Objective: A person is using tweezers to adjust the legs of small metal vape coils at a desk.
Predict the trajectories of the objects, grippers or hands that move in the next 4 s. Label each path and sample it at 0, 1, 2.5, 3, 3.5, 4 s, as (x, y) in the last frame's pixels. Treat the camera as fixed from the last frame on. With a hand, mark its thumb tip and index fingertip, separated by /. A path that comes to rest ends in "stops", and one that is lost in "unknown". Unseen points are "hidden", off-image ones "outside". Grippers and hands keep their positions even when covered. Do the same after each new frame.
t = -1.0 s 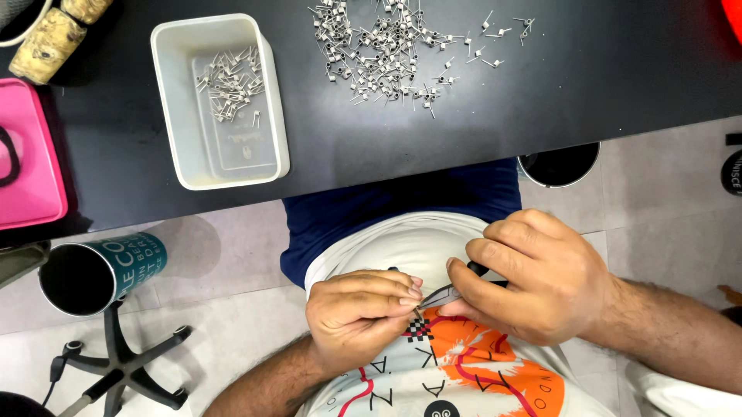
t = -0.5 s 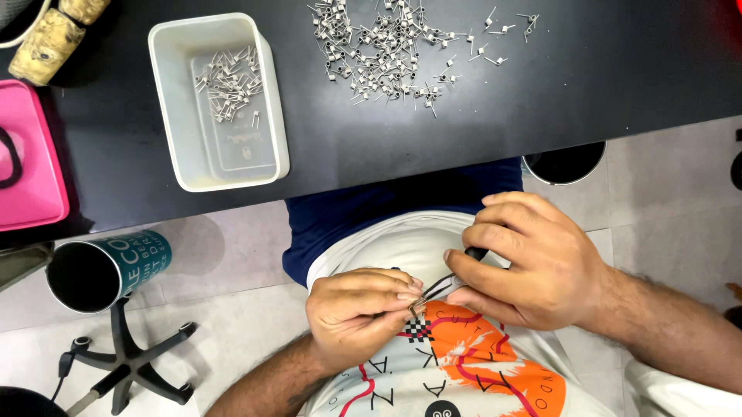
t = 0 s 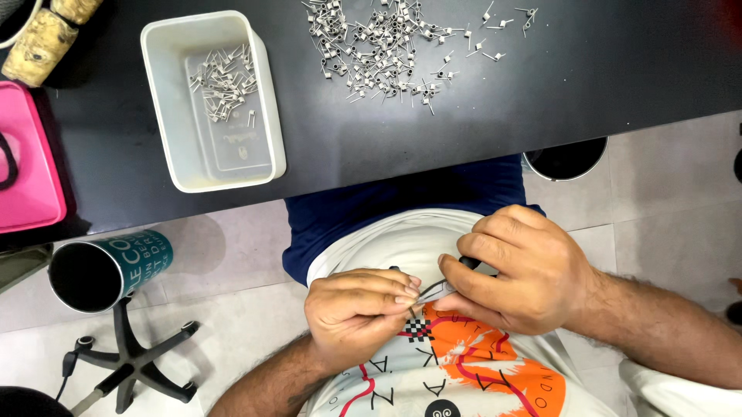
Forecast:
black-handled pliers: (461, 276) (462, 199) (445, 216) (432, 230) (601, 43) (612, 52)
thin dark tweezers: (413, 313) (401, 198) (398, 211) (376, 232) (375, 278) (388, 211)
small metal coil: (416, 303) (410, 189) (407, 204) (392, 225) (379, 268) (397, 209)
left hand: (416, 309)/(408, 304) (407, 221)/(406, 185) (400, 229)/(405, 199) (381, 244)/(400, 214) (375, 275)/(372, 275) (391, 238)/(391, 205)
right hand: (431, 303)/(447, 267) (446, 200)/(452, 182) (419, 229)/(433, 200) (395, 236)/(397, 240) (585, 63)/(618, 16) outside

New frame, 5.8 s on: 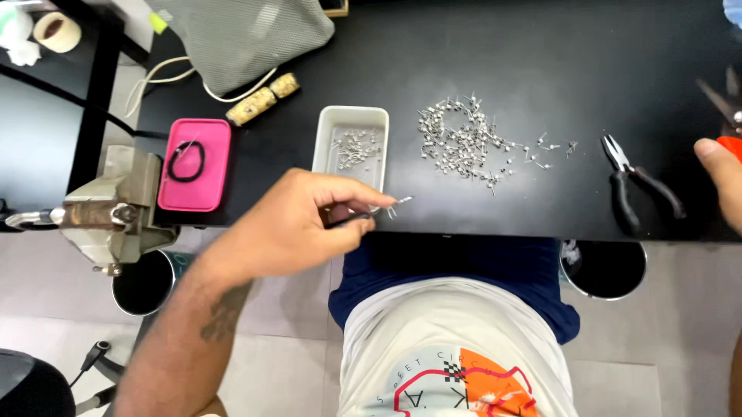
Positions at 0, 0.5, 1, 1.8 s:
black-handled pliers: (632, 180) (629, 177) (581, 154) (573, 267)
thin dark tweezers: (369, 213) (328, 157) (372, 224) (477, 277)
small metal coil: (570, 147) (570, 147) (547, 190) (504, 266)
left hand: (368, 229)/(395, 209) (314, 170)/(336, 112) (389, 218)/(392, 181) (482, 285)/(500, 272)

